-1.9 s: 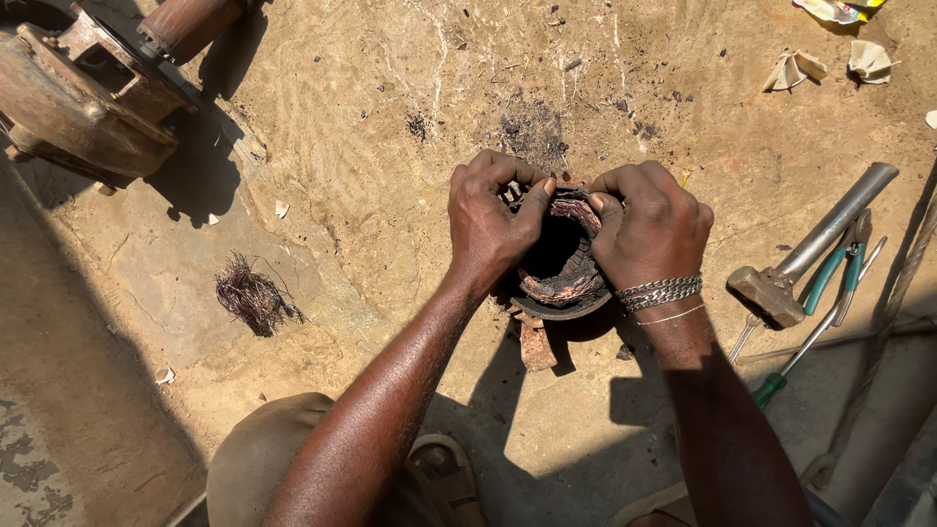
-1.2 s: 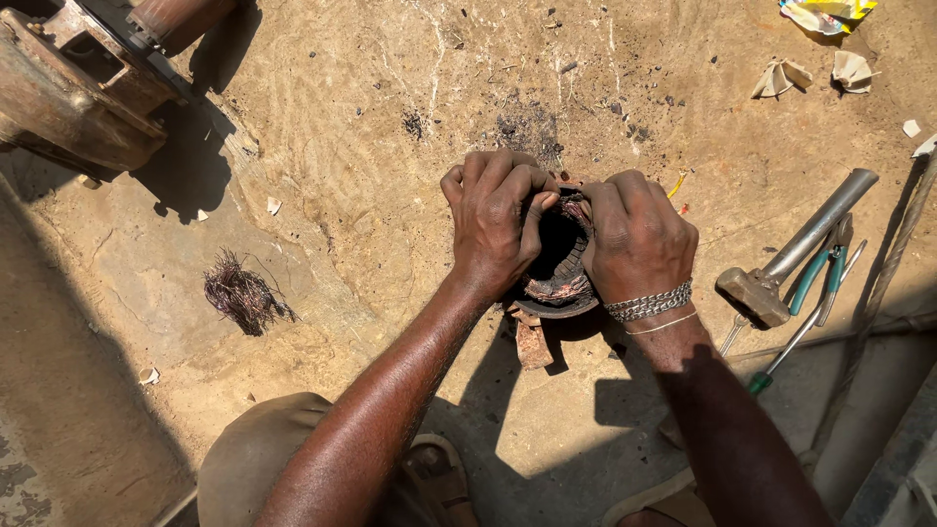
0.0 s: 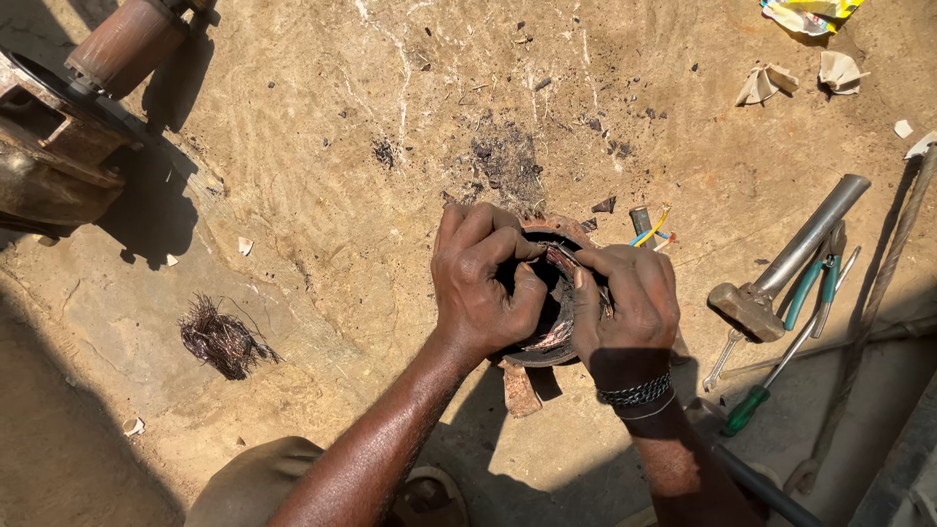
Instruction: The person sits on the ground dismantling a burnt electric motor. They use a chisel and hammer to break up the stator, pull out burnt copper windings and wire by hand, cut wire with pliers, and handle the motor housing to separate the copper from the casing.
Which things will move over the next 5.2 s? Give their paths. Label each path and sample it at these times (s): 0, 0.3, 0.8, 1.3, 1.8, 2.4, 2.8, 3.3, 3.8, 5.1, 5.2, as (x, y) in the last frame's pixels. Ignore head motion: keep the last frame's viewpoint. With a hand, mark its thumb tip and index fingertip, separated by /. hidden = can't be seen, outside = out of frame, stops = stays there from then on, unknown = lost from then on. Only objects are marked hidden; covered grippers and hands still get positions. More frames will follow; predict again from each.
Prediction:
finned motor housing with copper windings: (542, 297) (538, 252) (528, 248) (521, 241) (514, 221) (535, 217) (537, 255) (532, 306) (533, 308) stops
bundle of blue, yellow and red lead wires: (651, 236) (651, 236) (651, 236) (651, 236) (651, 236) (651, 236) (651, 236) (651, 236) (651, 236) (627, 264) (639, 260)
left hand: (521, 273)/(524, 259) (522, 278)/(519, 265) (519, 258)/(521, 237) (527, 279)/(522, 272) (534, 272)/(520, 267) (531, 275)/(526, 257) (542, 266)/(528, 250) (540, 268)/(532, 242) (535, 247)/(537, 245) (543, 244)/(536, 232) (541, 244)/(535, 232)
right hand: (582, 269)/(584, 253) (578, 259)/(590, 245) (596, 266)/(612, 257) (593, 279)/(624, 275) (571, 265)/(593, 279) (563, 268)/(587, 291) (568, 263)/(585, 255) (587, 263)/(580, 236) (582, 259)/(575, 243) (640, 268)/(639, 251) (618, 295)/(629, 276)

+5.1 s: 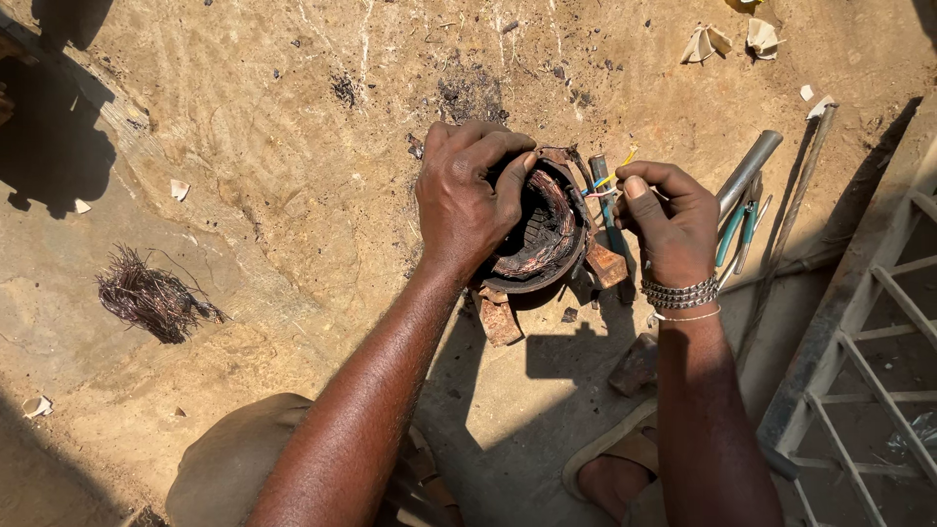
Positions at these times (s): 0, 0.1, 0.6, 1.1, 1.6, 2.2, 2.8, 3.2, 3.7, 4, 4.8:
teal-handled cutting pliers: (741, 222) (741, 222) (741, 222) (741, 222) (741, 222) (741, 222) (741, 222) (741, 222) (753, 210) (744, 247) (520, 253)
bundle of blue, yellow and red lead wires: (605, 183) (615, 178) (615, 178) (615, 178) (585, 172) (601, 183) (617, 184) stops
left hand: (531, 159)/(526, 147) (530, 158)/(525, 146) (537, 177)/(543, 149) (539, 231)/(576, 203) (529, 201)/(560, 140) (528, 167)/(535, 139) (528, 170)/(530, 144) (513, 173)/(522, 146) (472, 159)/(495, 128) (484, 164)/(509, 135) (441, 156)/(461, 112)
right hand: (617, 185)/(614, 172) (597, 211)/(606, 193) (585, 199)/(594, 196) (594, 190)/(634, 136) (591, 141)/(589, 144) (622, 162)/(643, 145) (637, 223)/(643, 218) (736, 269)/(751, 267) (743, 219)/(745, 226) (688, 319)/(706, 310) (556, 330)/(487, 246)

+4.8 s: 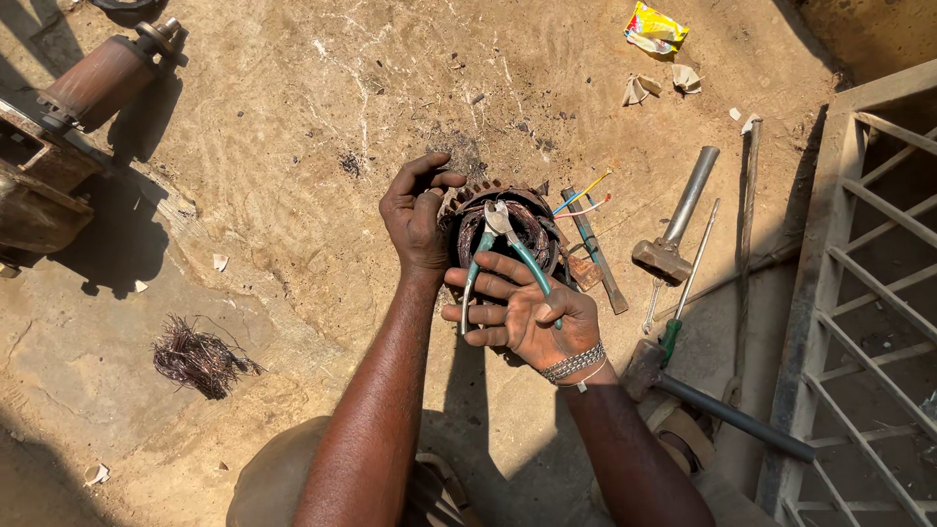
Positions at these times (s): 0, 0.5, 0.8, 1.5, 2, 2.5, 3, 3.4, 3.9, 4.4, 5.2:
teal-handled cutting pliers: (501, 249) (584, 255) (618, 256) (630, 244) (630, 244) (619, 243) (614, 244) (605, 210) (580, 203) (629, 223) (639, 247)
bundle of blue, yellow and red lead wires: (581, 199) (581, 199) (581, 199) (561, 193) (554, 185) stops
left hand: (434, 194)/(445, 159) (506, 204)/(500, 179) (527, 218)/(516, 217) (522, 216)/(506, 204) (521, 215)/(512, 200) (531, 215)/(516, 208) (524, 214)/(509, 213) (518, 207)/(499, 214) (525, 215)/(503, 220) (496, 191)/(491, 201) (549, 225)/(556, 221)
right hand: (542, 312)/(478, 255) (598, 286)/(576, 298) (602, 268)/(617, 272) (549, 187)/(546, 203) (551, 174)/(550, 190) (602, 267)/(623, 257) (606, 269)/(614, 266) (638, 248)/(612, 204) (603, 231)/(586, 199) (611, 249)/(612, 243) (613, 275)/(601, 245)

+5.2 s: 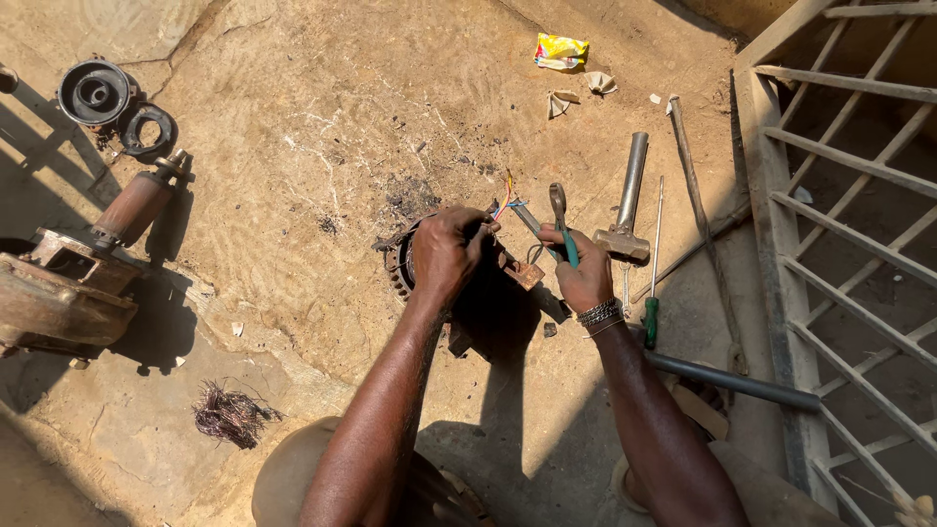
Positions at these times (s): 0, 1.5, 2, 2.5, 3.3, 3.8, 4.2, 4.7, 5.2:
teal-handled cutting pliers: (564, 228) (538, 211) (521, 206) (550, 252) (559, 249) stops
bundle of blue, yellow and red lead wires: (505, 198) (505, 198) (505, 198) (505, 198) (513, 209) (507, 213) (500, 201) (541, 186) (514, 199)
left hand: (482, 229)/(489, 224) (459, 225)/(456, 215) (380, 177)/(377, 195) (299, 322)/(303, 327) (344, 255)/(356, 255) (418, 257)/(422, 236) (414, 261)/(421, 238) (416, 244)/(417, 230) (484, 226)/(480, 192)
right hand: (560, 261)/(542, 237) (548, 240)/(530, 225) (558, 249)/(530, 206) (544, 280)/(556, 256) (516, 218)/(502, 230) (499, 212)/(497, 222) (493, 202)/(490, 214) (548, 191)/(530, 183) (535, 196)/(510, 190)

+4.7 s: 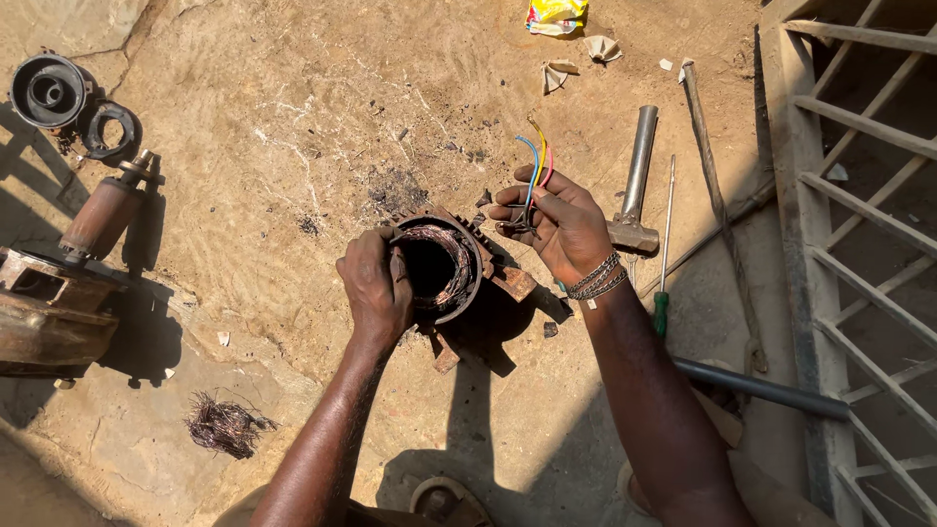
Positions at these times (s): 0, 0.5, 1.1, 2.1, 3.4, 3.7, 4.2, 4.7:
teal-handled cutting pliers: (564, 239) (564, 239) (564, 239) (564, 239) (444, 283) (443, 283) (449, 279) (425, 309)
bundle of blue, yellow and red lead wires: (533, 179) (500, 198) (576, 158) (603, 67) stops
short burnt wire piece: hidden hidden hidden hidden hidden hidden (420, 227) (329, 234)
left hand: (395, 251)/(395, 234) (465, 234)/(460, 193) (410, 213)/(405, 177) (401, 225)/(396, 217) (411, 222)/(405, 217) (408, 229)/(403, 224) (423, 226)/(406, 220) (327, 231)/(325, 233)
right hand: (540, 186)/(519, 177) (527, 190)/(498, 184) (592, 131)/(576, 132) (459, 225)/(465, 200) (477, 340)/(434, 284) (467, 338)/(417, 287) (460, 320)/(439, 285) (430, 328)/(421, 339)

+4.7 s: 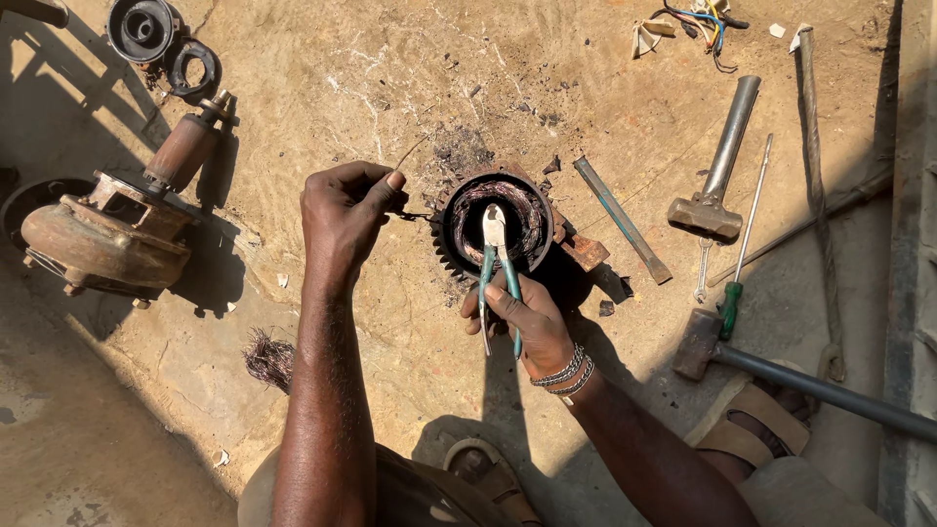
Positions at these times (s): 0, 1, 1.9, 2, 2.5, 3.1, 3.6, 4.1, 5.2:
teal-handled cutting pliers: (496, 263) (478, 261) (763, 106) (789, 54) (764, 139) (741, 165) stops
short burnt wire piece: (398, 183) (355, 194) (705, 98) (724, 76) (677, 69) stops
left hand: (402, 176)/(399, 178) (345, 179)/(351, 177) (430, 177)/(428, 170) (439, 183)/(437, 174) (423, 197)/(439, 193) (432, 195)/(449, 196) (452, 196)/(447, 185) stops
right hand: (495, 285)/(483, 296) (488, 287)/(473, 297) (743, 84)/(731, 88) (770, 37)/(754, 50) (728, 157)/(749, 148) (680, 185)/(683, 179) (534, 258)/(533, 225) (553, 195)/(554, 207) (552, 222)/(552, 212)

